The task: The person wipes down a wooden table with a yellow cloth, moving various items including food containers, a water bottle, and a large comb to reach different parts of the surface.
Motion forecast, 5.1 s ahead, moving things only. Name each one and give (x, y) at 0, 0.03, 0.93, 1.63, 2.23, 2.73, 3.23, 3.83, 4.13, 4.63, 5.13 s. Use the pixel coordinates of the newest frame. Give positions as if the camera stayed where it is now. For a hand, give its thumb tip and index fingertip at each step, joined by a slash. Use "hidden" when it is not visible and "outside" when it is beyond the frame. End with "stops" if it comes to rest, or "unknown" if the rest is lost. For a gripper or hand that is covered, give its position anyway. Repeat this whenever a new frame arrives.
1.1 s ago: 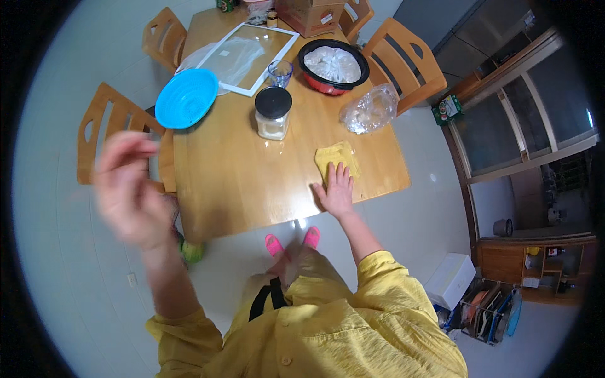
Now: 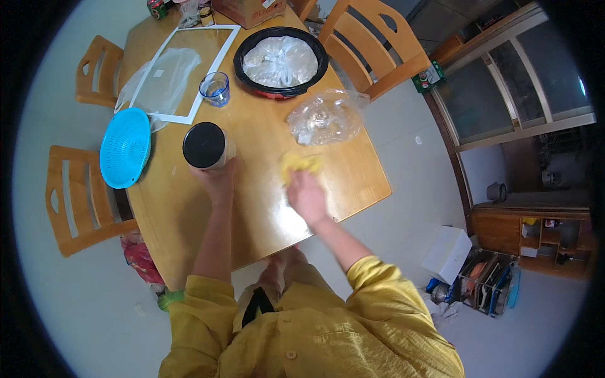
yellow cloth: (300, 166) (285, 176) (263, 117) (281, 151) (216, 195) (213, 140) (302, 170) (220, 195) (172, 171) (175, 162) (200, 254)
clear jar with black lid: (209, 148) (207, 149) (164, 279) (143, 275) (128, 275) (142, 254) (205, 140) (237, 121) stops
left hand: (232, 160)/(195, 150) (232, 159)/(196, 150) (195, 279)/(169, 274) (171, 273)/(149, 266) (155, 272)/(133, 266) (170, 257)/(148, 250) (232, 157)/(201, 138) (189, 233)/(171, 223) (184, 271)/(170, 261) (171, 279)/(170, 272) (165, 280)/(166, 273)
right hand: (291, 187)/(295, 172) (279, 200)/(281, 181) (266, 133)/(266, 117) (286, 169)/(281, 151) (227, 200)/(220, 190) (215, 167)/(209, 155) (313, 186)/(305, 176) (232, 208)/(213, 196) (172, 185)/(167, 164) (174, 173)/(173, 156) (205, 254)/(205, 257)

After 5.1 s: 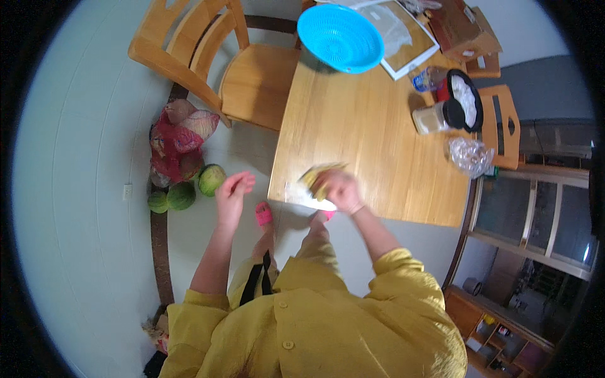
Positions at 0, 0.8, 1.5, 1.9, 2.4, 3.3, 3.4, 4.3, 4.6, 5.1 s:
yellow cloth: (320, 180) (411, 179) (438, 210) (428, 219) (428, 247) (404, 236) stops
left hand: (243, 179)/(247, 173) (295, 158)/(302, 155) (362, 160)/(367, 158) (385, 172)/(396, 156) (382, 170)/(393, 154) (384, 171)/(395, 155) (385, 172)/(396, 156) (387, 175)/(398, 158) stops
right hand: (328, 183)/(322, 186) (395, 182)/(398, 181) (429, 217)/(438, 207) (420, 233)/(428, 220) (433, 249)/(434, 245) (405, 237)/(422, 222) (405, 236)/(423, 221) (409, 240)/(424, 227) stops

